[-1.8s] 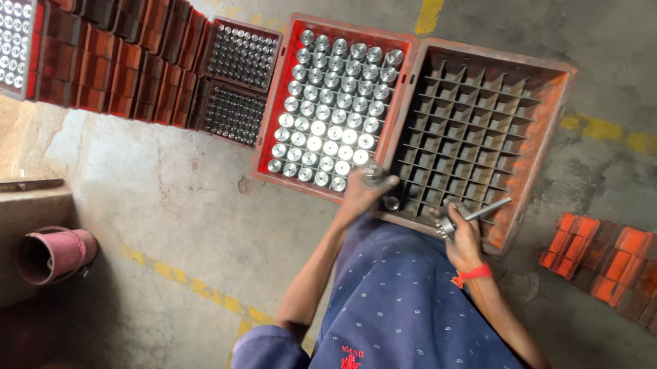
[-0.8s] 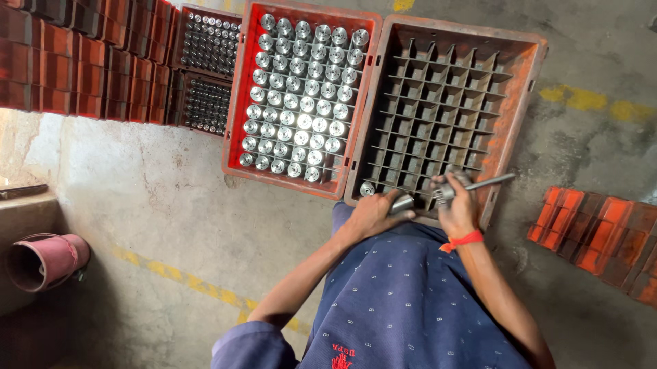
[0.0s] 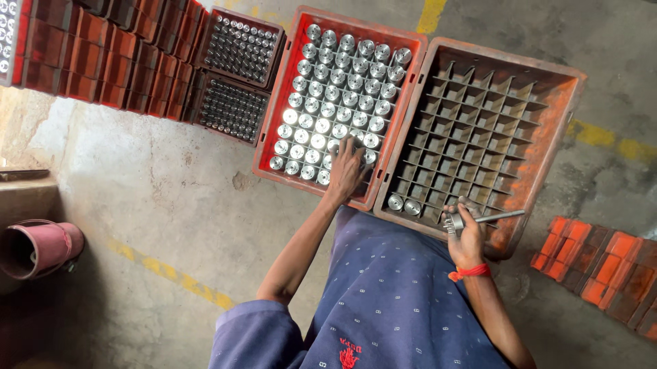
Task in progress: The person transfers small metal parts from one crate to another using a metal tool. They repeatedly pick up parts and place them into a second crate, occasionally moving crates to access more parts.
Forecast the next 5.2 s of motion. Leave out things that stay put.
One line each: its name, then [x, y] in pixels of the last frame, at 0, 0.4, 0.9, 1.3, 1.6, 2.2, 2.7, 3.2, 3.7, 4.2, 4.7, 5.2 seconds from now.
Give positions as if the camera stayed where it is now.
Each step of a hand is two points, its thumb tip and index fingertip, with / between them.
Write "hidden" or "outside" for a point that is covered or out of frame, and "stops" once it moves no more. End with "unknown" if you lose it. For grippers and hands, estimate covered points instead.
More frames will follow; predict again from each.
metal gauge tool with rod handle: [467, 220] [466, 222] [470, 218] [497, 213] [486, 225] [474, 231] [474, 211] [495, 213] [494, 227] [480, 230] [472, 209] [488, 218]
shiny metal cylinder: [369, 157] [380, 168] [448, 227] [431, 214] stops
shiny metal cylinder: [372, 140] [372, 140] [372, 140] [372, 140] [372, 140] [356, 138] [439, 224] [451, 224] [448, 217] stops
shiny metal cylinder: [377, 124] [377, 124] [377, 124] [377, 124] [377, 124] [377, 124] [377, 124] [377, 124] [377, 124] [373, 125] [428, 213] [454, 229]
left hand: [373, 164]/[364, 146] [399, 176]/[394, 170] [448, 239]/[444, 219] [422, 223]/[428, 209] [392, 214]/[403, 196] [365, 151]/[357, 131] [442, 237]/[439, 222] [453, 237]/[444, 214] [392, 180]/[396, 169] [375, 136]/[367, 114] [431, 222]/[426, 208] [456, 247]/[448, 224]
right hand: [461, 206]/[460, 201] [457, 207]/[459, 200] [454, 201]/[454, 195] [490, 197]/[491, 193] [479, 210]/[480, 205] [467, 216]/[468, 211] [463, 194]/[464, 188] [486, 197]/[487, 192] [489, 210]/[490, 205] [475, 215]/[476, 209] [462, 192]/[463, 187] [478, 202]/[479, 197]

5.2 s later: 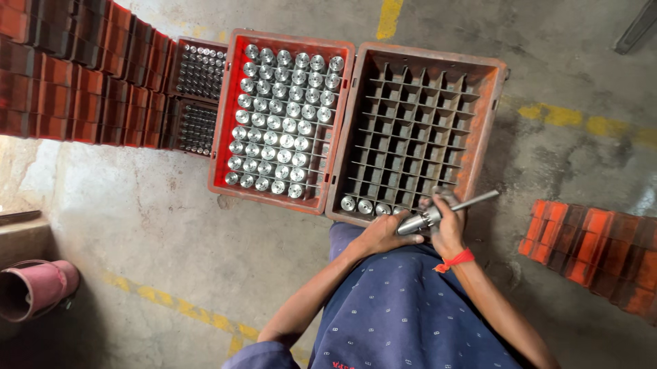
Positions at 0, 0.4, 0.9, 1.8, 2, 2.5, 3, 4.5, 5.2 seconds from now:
metal gauge tool with rod handle: [447, 210] [485, 215] [505, 146] [517, 158] [513, 187] [433, 210] [441, 218] [486, 228] [449, 222]
shiny metal cylinder: [324, 115] [324, 115] [324, 115] [324, 115] [324, 115] [328, 112] [328, 136] [444, 224] [444, 224]
shiny metal cylinder: [327, 98] [327, 98] [327, 98] [327, 98] [327, 98] [327, 98] [327, 98] [327, 98] [324, 117]
left hand: [418, 242]/[410, 220] [390, 230]/[398, 217] [229, 151]/[222, 150] [213, 152]/[211, 153] [216, 151]/[208, 149] [340, 119]/[327, 97] [351, 139]/[346, 132] [333, 131]/[328, 118] [345, 126]/[334, 111]
right hand: [436, 196]/[437, 191] [500, 199]/[481, 193] [468, 148]/[498, 121] [513, 148]/[513, 145] [530, 170]/[514, 173] [431, 194]/[418, 201] [433, 205]/[428, 201] [510, 213]/[493, 214] [443, 206]/[437, 201]

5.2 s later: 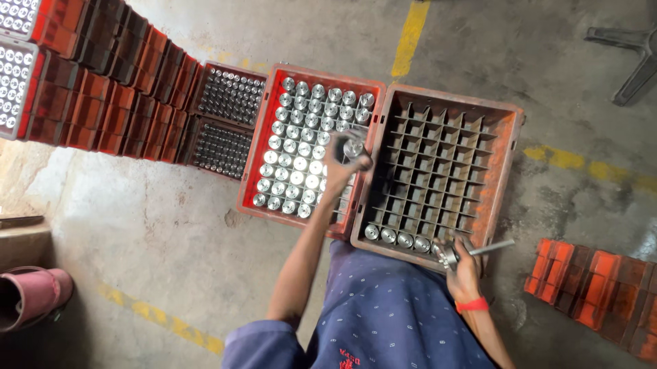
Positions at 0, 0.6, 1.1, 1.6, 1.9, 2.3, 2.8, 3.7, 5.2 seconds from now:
metal gauge tool with rod handle: [462, 254] [437, 236] [473, 228] [466, 251] [454, 260] [451, 249] [438, 238] [465, 255] [461, 237]
shiny metal cylinder: [353, 149] [415, 246] [375, 220] stops
shiny metal cylinder: [361, 116] [361, 116] [361, 116] [361, 116] [364, 117] [371, 168] [418, 246] [390, 221] [390, 221]
shiny metal cylinder: [366, 100] [366, 100] [366, 100] [366, 100] [366, 100] [366, 100] [366, 100] [366, 100] [422, 249]
left hand: [371, 158]/[361, 143] [420, 261]/[417, 241] [373, 237]/[377, 214] [358, 141]/[350, 123] [372, 122]/[361, 107] [392, 176]/[383, 170] [424, 261]/[422, 238] [361, 138]/[358, 119] [431, 265]/[424, 241]
right hand: [457, 238]/[450, 233] [422, 221]/[422, 215] [469, 212]/[469, 208] [477, 233]/[464, 237] [455, 246]/[443, 249] [445, 235]/[442, 230] [426, 222]/[426, 218] [460, 238]/[460, 235] [452, 221]/[452, 217]

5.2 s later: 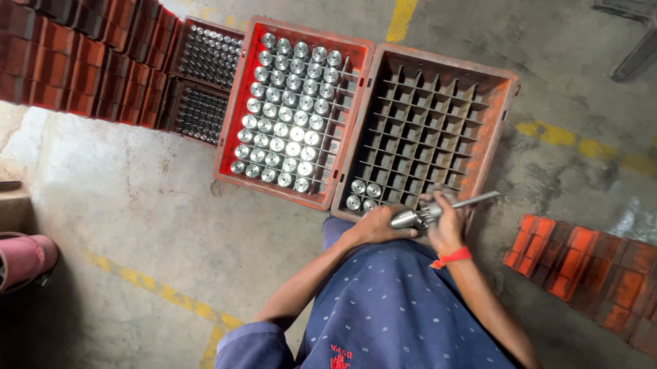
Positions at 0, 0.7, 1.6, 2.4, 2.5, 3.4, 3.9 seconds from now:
metal gauge tool with rod handle: [446, 209] [450, 225] [422, 210] [441, 214] [451, 212] [451, 221] [433, 219]
shiny metal cylinder: [404, 219] [393, 196] stops
shiny metal cylinder: [305, 169] [305, 169] [373, 202] [421, 225] [420, 224] [412, 201] [412, 201]
shiny metal cylinder: [302, 184] [302, 184] [302, 184] [302, 184] [302, 184] [303, 173] [304, 166]
left hand: [413, 236]/[408, 212] [325, 188]/[325, 177] [383, 210]/[380, 193] [426, 240]/[421, 212] [427, 240]/[419, 215] [317, 192]/[302, 180] [316, 169]/[316, 158]
right hand: [437, 192]/[437, 188] [444, 209]/[446, 204] [414, 196]/[414, 189] [431, 201]/[431, 196] [444, 195]/[444, 193] [446, 207]/[447, 203] [423, 205]/[423, 200]

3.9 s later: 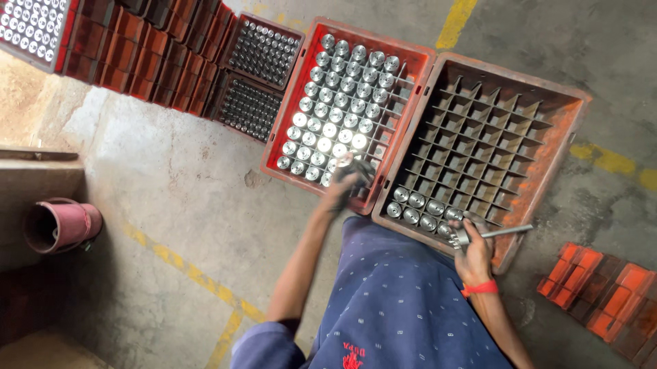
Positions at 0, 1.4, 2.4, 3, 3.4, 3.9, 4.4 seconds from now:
metal gauge tool with rod handle: [474, 237] [509, 251] [471, 222] [537, 239] [517, 249] [484, 239] [466, 225]
shiny metal cylinder: [349, 169] hidden hidden [470, 221] stops
shiny metal cylinder: [353, 157] [353, 157] [434, 227] [484, 235] [492, 231] stops
shiny metal cylinder: [359, 141] [359, 141] [359, 141] [359, 141] [359, 141] [361, 143] [416, 210]
left hand: [361, 173]/[362, 162] [401, 199]/[402, 193] [437, 242]/[432, 223] [471, 248]/[481, 221] [432, 218]/[438, 208] [363, 149]/[356, 131] [429, 219]/[424, 210]
right hand: [466, 221]/[466, 216] [505, 234]/[507, 228] [462, 205]/[464, 199] [532, 220]/[535, 216] [512, 231]/[514, 227] [477, 225]/[478, 219] [457, 210]/[458, 204]

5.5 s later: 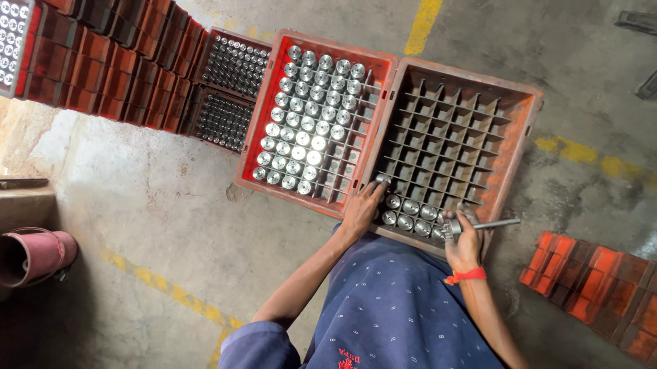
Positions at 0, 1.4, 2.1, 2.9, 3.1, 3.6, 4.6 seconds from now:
metal gauge tool with rod handle: [466, 227] [435, 221] [466, 226] [457, 235] [455, 234] [462, 232] [467, 234]
shiny metal cylinder: [337, 132] [413, 231] [397, 186] stops
shiny metal cylinder: [343, 117] [343, 117] [343, 117] [344, 119] [356, 147] [437, 241] [417, 195]
left hand: [372, 201]/[383, 183] [419, 247]/[414, 231] [385, 203]/[401, 186] [353, 125]/[339, 111] [377, 150]/[373, 149] [444, 255]/[439, 234] [356, 126]/[351, 117]
right hand: [459, 212]/[459, 207] [424, 206]/[425, 203] [460, 211]/[461, 208] [450, 219]/[450, 213] [447, 220]/[447, 214] [448, 216]/[447, 212] [462, 218]/[462, 214]

